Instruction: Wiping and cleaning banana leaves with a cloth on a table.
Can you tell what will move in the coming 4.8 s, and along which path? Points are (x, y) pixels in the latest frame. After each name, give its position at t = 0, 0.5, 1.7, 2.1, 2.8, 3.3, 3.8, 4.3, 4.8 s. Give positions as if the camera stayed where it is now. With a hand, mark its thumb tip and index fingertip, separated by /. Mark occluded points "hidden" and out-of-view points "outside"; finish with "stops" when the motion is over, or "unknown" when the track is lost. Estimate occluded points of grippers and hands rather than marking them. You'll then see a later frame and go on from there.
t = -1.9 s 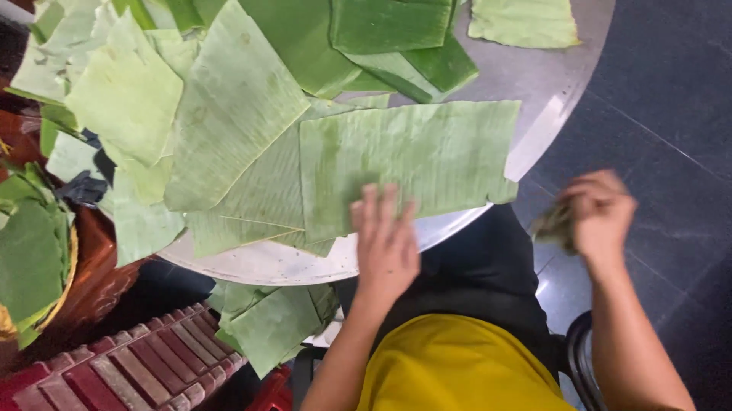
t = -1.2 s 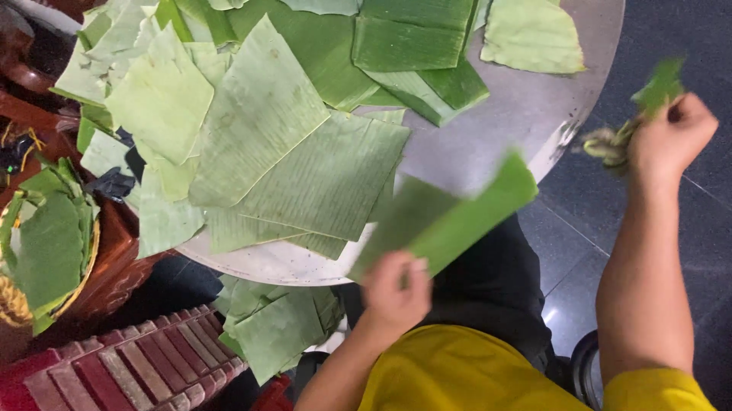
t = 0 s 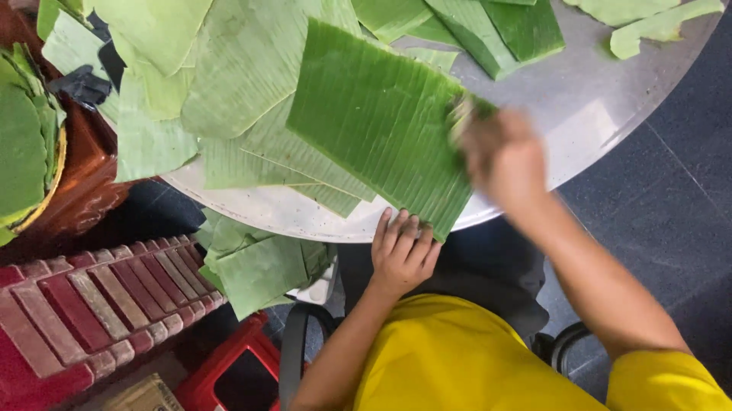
crumpled beige cloth: (463, 120) (417, 168) (442, 89) (413, 100) (363, 35) (334, 148) (372, 190) (441, 107) (570, 92)
rectangular banana leaf piece: (387, 123) (408, 136) (410, 163) (355, 189) (356, 187) (387, 181) (423, 172) (500, 158) (536, 155)
left hand: (440, 240)/(430, 227) (450, 253)/(446, 242) (407, 220)/(408, 212) (400, 213)/(391, 200) (396, 207)/(381, 194) (405, 212)/(325, 165) (406, 224)/(353, 160) (431, 214)/(417, 171) (440, 213)/(431, 205)
right hand: (461, 153)/(462, 140) (432, 175)/(433, 166) (440, 138)/(449, 140) (423, 123)/(416, 119) (371, 73)/(375, 74) (357, 140)/(367, 145) (388, 198)/(385, 198) (452, 132)/(446, 132) (557, 125)/(549, 128)

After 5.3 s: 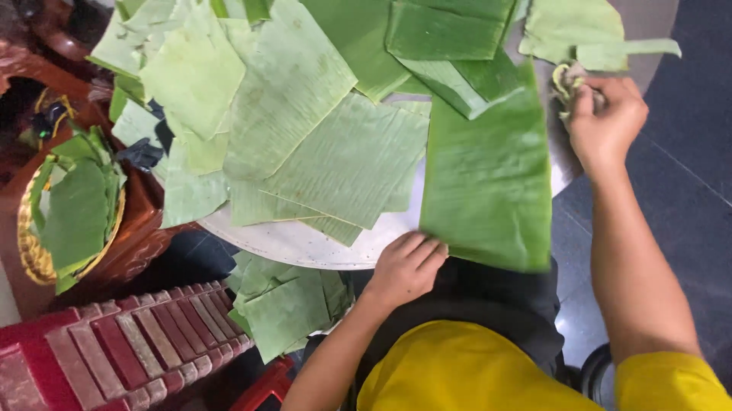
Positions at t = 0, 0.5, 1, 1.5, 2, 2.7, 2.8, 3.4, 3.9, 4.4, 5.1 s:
rectangular banana leaf piece: (488, 169) (426, 157) (402, 163) (408, 164) stops
left hand: (430, 251)/(438, 253) (316, 215)/(311, 212) (390, 198)/(381, 172) (372, 153)/(373, 134) (365, 221)/(391, 186) (324, 210)/(361, 155) (373, 178)/(355, 143) (371, 99)/(354, 62) (289, 162)/(361, 85) (403, 207)/(401, 190) (374, 220)/(366, 206)
right hand: (585, 91)/(579, 84) (583, 92)/(579, 80) (406, 216)/(398, 197) (406, 217)/(399, 198) (407, 217)/(408, 204) (412, 218)/(403, 194) (407, 217)/(403, 201) (408, 218)/(401, 202) (417, 220)/(419, 213) (424, 211)/(414, 203) (376, 179)/(352, 167)

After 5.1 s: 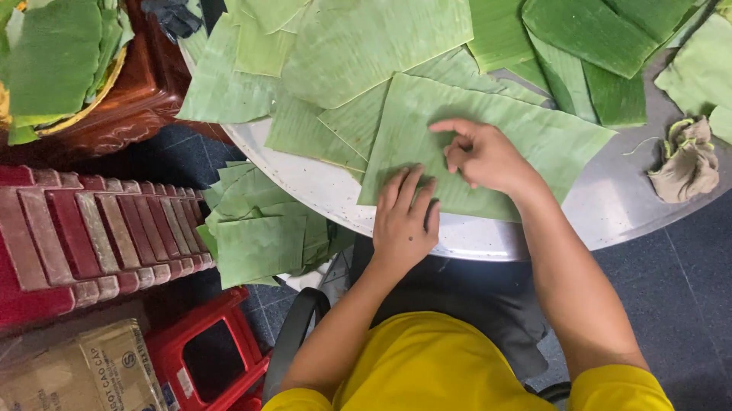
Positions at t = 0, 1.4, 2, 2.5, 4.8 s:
crumpled beige cloth: (685, 160) (682, 148) (416, 169) (445, 112) hidden
rectangular banana leaf piece: (480, 148) (486, 167) (485, 166) (486, 166) (203, 268)
left hand: (436, 199)/(435, 182) (436, 236)/(438, 221) (428, 226)/(432, 215) (422, 232)/(426, 223) (189, 264)/(185, 270)
right hand: (456, 157)/(431, 132) (668, 168)/(692, 147) (431, 171)/(445, 180) (447, 139)/(454, 145) unknown

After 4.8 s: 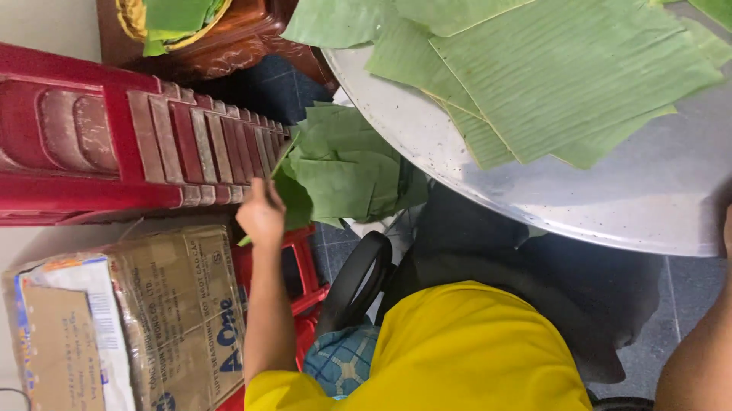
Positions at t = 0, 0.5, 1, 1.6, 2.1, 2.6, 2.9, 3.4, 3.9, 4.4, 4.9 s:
crumpled beige cloth: hidden hidden hidden outside outside outside outside (668, 174) (585, 179) (590, 154) (588, 145)
rectangular banana leaf piece: (282, 192) (336, 178) (362, 179) stops
banana leaf piece with a curved edge: (457, 11) (457, 11) (457, 11) outside (618, 99) (612, 101) (605, 102) (609, 103) (613, 101) (605, 110) (622, 108)
left hand: (272, 184)/(268, 190) (332, 205)/(327, 196) (357, 107)/(357, 94) outside (577, 202)/(591, 192) (591, 197)/(597, 191) (601, 231)/(620, 216) (598, 233)/(609, 222) (584, 231)/(609, 220) (584, 233)/(602, 226) (561, 197)/(584, 177)

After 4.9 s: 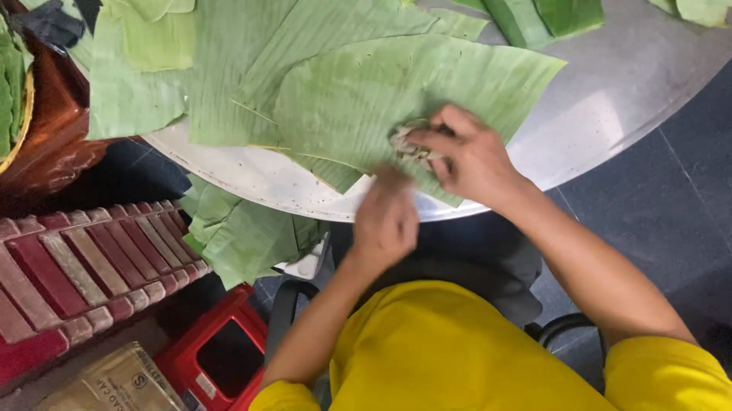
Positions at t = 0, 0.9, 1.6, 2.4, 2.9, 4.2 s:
crumpled beige cloth: (412, 143) (546, 159) (417, 148) (394, 169) (459, 100) (357, 144)
banana leaf piece with a curved edge: (414, 108) (450, 130) (453, 128) (471, 139) (479, 156) (484, 150)
left hand: (409, 197)/(417, 174) (433, 205)/(434, 187) (426, 221)/(433, 206) (428, 229)/(440, 214) (393, 210)/(403, 191) (379, 205)/(388, 196)
right hand: (428, 154)/(413, 143) (555, 177)/(539, 161) (419, 165)/(410, 155) (425, 172)/(404, 160) (466, 128)/(456, 121) (387, 118)/(376, 113)

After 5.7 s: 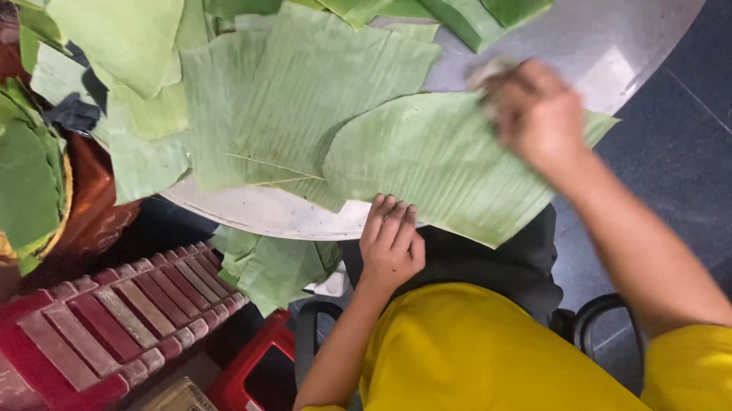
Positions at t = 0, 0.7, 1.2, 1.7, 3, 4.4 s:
crumpled beige cloth: (493, 82) (604, 65) (624, 41) (549, 80) (416, 132) (410, 139)
banana leaf piece with a curved edge: (457, 160) (479, 161) (376, 94) (381, 109) (365, 139) (409, 177)
left hand: (408, 226)/(415, 210) (459, 223)/(471, 206) (340, 158)/(302, 147) (432, 238)/(430, 222) (392, 229)/(409, 211) (392, 238)/(384, 213)
right hand: (511, 98)/(485, 96) (635, 58)/(620, 39) (650, 29)/(640, 15) (558, 100)/(549, 90) (433, 157)/(420, 149) (424, 149)/(413, 146)

